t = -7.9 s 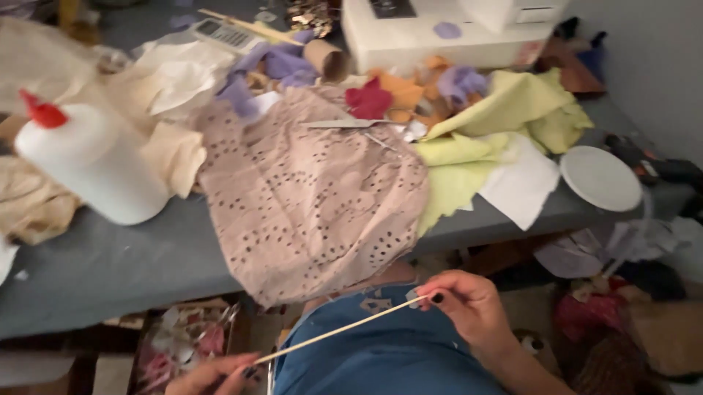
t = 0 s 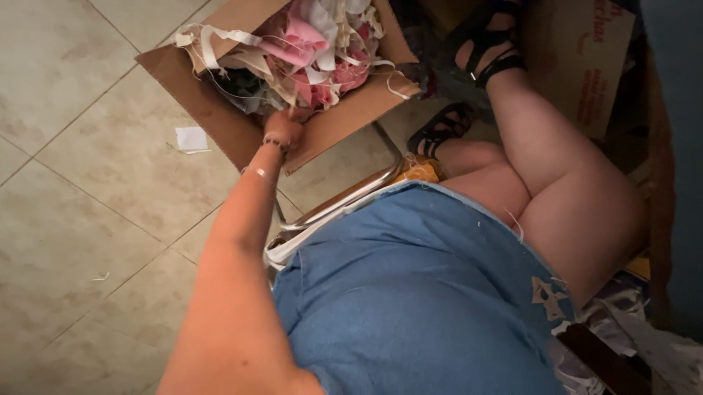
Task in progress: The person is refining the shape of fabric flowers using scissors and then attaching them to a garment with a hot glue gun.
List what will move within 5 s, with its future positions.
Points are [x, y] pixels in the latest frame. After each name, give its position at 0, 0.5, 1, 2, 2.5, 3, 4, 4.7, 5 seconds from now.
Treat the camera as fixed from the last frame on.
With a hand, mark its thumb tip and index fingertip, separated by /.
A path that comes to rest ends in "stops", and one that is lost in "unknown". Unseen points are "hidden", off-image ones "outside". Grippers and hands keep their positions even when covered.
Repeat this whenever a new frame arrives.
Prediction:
thin wooden skewer: hidden [251, 127] [269, 127] [390, 345] [263, 163] [475, 338] outside outside outside
long beige fabric strip: [275, 93] [284, 101] [334, 139] [582, 390] [397, 255] [478, 315] outside outside outside
left hand: [296, 122]/[302, 119] [289, 126]/[271, 119] [319, 137]/[328, 163] [441, 329]/[481, 299] [283, 205]/[287, 177] [510, 354]/[525, 320] outside outside outside

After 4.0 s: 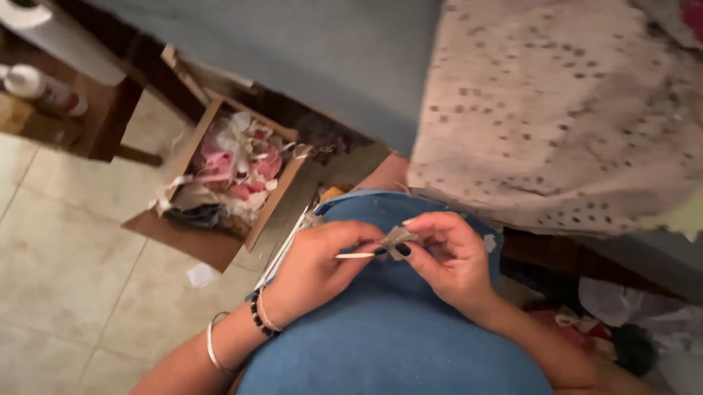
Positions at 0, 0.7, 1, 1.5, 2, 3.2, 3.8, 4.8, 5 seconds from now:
thin wooden skewer: [354, 256] [390, 253] [402, 253] [402, 199] [378, 174] [467, 112] [457, 114] [438, 118] [448, 116]
long beige fabric strip: [395, 241] [457, 266] [501, 276] [496, 209] [467, 182] [544, 134] [533, 135] [520, 132] [517, 140]
metal scissors: hidden outside outside outside outside [601, 184] [568, 172] [558, 175] [556, 175]
left hand: [377, 248]/[386, 239] [431, 262]/[431, 252] [443, 248]/[441, 251] [466, 209]/[471, 201] [437, 178]/[440, 174] [524, 120]/[514, 127] [514, 118]/[513, 117] [521, 107]/[513, 122] [527, 120]/[513, 134]
right hand: [399, 248]/[407, 223] [509, 275]/[502, 256] [603, 299]/[588, 279] [699, 116]/outside outside [579, 279]/[655, 242] [557, 251]/[605, 218] [545, 252]/[601, 225] [546, 258]/[598, 224]

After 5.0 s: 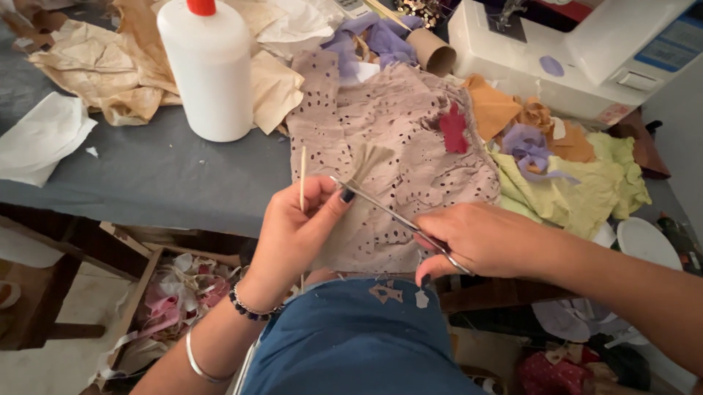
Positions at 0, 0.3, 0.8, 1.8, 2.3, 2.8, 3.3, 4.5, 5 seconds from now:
thin wooden skewer: [302, 206] [305, 204] [313, 206] [267, 228] [149, 281] hidden hidden [425, 62] [417, 73]
long beige fabric strip: [351, 208] [351, 213] [356, 215] [312, 245] [226, 295] [186, 328] [360, 107] [568, 68] [568, 68]
small beige fabric piece: hidden hidden hidden [373, 180] [363, 176] [378, 167] [517, 293] [507, 70] [497, 87]
metal scissors: [404, 223] [399, 217] [395, 216] [470, 141] [455, 152] stops
left hand: [350, 195]/[349, 205] [353, 196]/[349, 210] [356, 196]/[355, 210] [313, 223]/[319, 224] [210, 271]/[223, 266] [159, 323]/[183, 307] [334, 37]/outside [471, 94]/[478, 68] [457, 98]/[465, 96]
right hand: [413, 282]/[441, 247] [409, 277]/[437, 241] [402, 275]/[427, 239] [481, 191]/[499, 168] [409, 196]/[390, 173] [395, 171]/[387, 175] [521, 296]/[497, 294] [500, 90]/[520, 55] [505, 92]/[506, 65]

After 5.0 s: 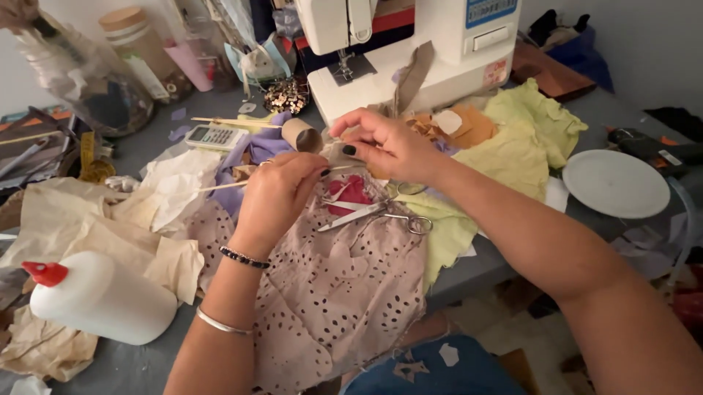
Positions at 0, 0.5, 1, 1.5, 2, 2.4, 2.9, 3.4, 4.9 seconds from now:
thin wooden skewer: [275, 178] [258, 203] [273, 201] stops
small beige fabric piece: [336, 151] [338, 153] [339, 152] [337, 150] [330, 155] [319, 149] [321, 147] [321, 152] [326, 141]
left hand: [322, 171]/[330, 165] [323, 173]/[328, 165] [326, 178]/[326, 182] [324, 177]/[329, 173] [319, 173]/[316, 186] [321, 171]/[322, 185] [317, 165]/[319, 180] [316, 173]/[323, 181] [316, 166]/[321, 169]
right hand: [345, 151]/[331, 131] [342, 172]/[333, 126] [341, 156]/[333, 135] [342, 155]/[336, 130] [347, 133]/[343, 117] [330, 170]/[335, 160] [329, 159]/[331, 161] [332, 159]/[332, 150] [342, 151]/[336, 143]

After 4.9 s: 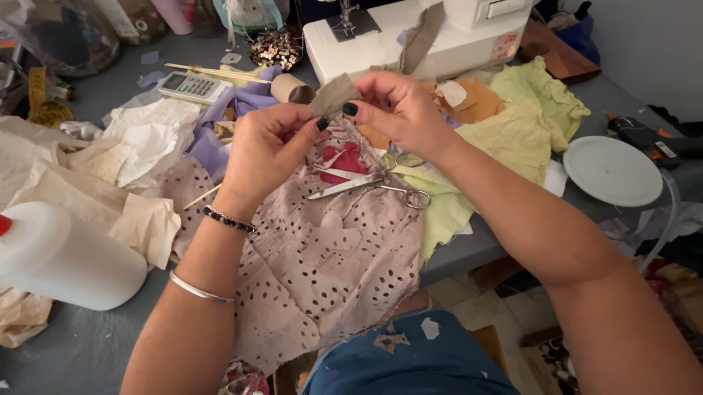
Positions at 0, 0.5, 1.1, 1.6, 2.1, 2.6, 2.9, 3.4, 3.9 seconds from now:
thin wooden skewer: [267, 157] [265, 171] [262, 168] [268, 168] [265, 163] [399, 197] [482, 218] [625, 254] [658, 253]
small beige fabric piece: [334, 97] [326, 105] [321, 109] [324, 109] [325, 106] [469, 298] [623, 251] [638, 237] [670, 230]
black hot glue gun: [652, 139] [652, 139] [652, 139] [652, 139] [652, 139] [652, 139] [652, 139] outside outside
left hand: [318, 126]/[324, 129] [322, 128]/[319, 141] [313, 133]/[322, 148] [329, 135]/[324, 152] [325, 132]/[323, 146] [460, 309]/[468, 337] [612, 279]/[615, 282] [625, 258]/[625, 267] [658, 255]/[663, 254]
right hand: [350, 111]/[343, 102] [347, 111]/[355, 113] [343, 123]/[333, 120] [335, 131]/[336, 123] [351, 99]/[343, 95] [686, 119]/[653, 101] outside/[678, 126] outside outside

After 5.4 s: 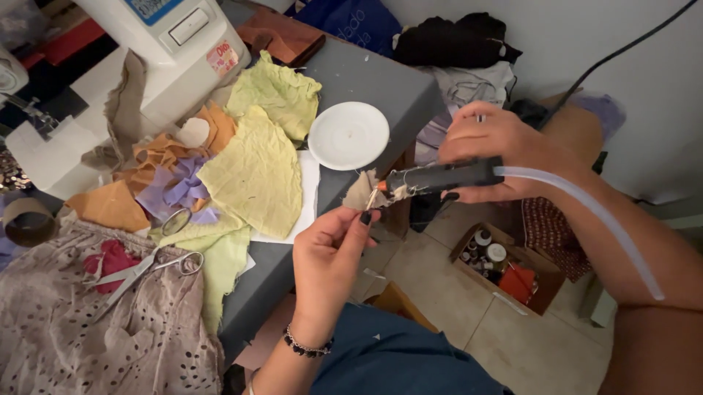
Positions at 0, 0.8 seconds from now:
thin wooden skewer: [365, 214] [355, 230]
small beige fabric piece: [361, 192] [352, 210]
black hot glue gun: [439, 179] [417, 73]
left hand: [364, 219]/[371, 211] [349, 238]/[360, 238]
right hand: [447, 203]/[436, 169] [426, 95]/[420, 76]

